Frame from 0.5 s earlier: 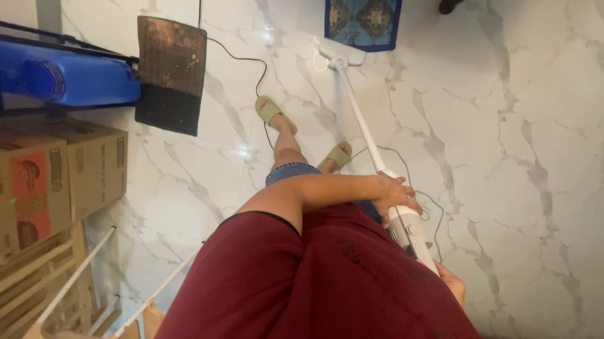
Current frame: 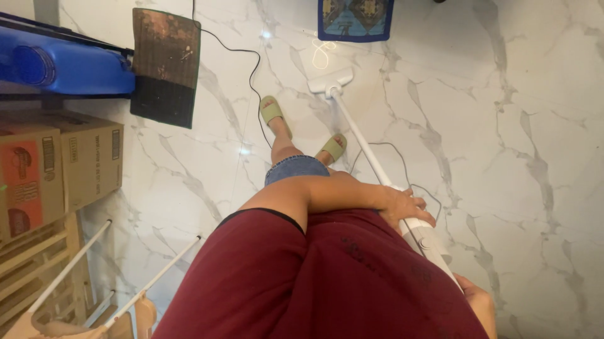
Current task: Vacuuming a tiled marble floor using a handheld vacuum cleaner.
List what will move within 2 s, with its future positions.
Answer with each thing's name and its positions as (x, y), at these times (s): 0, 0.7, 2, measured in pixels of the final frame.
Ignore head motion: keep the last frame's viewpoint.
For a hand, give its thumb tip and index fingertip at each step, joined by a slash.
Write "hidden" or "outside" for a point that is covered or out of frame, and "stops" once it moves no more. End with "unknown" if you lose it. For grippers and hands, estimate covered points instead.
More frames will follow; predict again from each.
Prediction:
white stick vacuum cleaner: (394, 191) (385, 167) (378, 182)
left hand: (396, 237)/(434, 227) (380, 223)/(425, 207) (376, 234)/(417, 215)

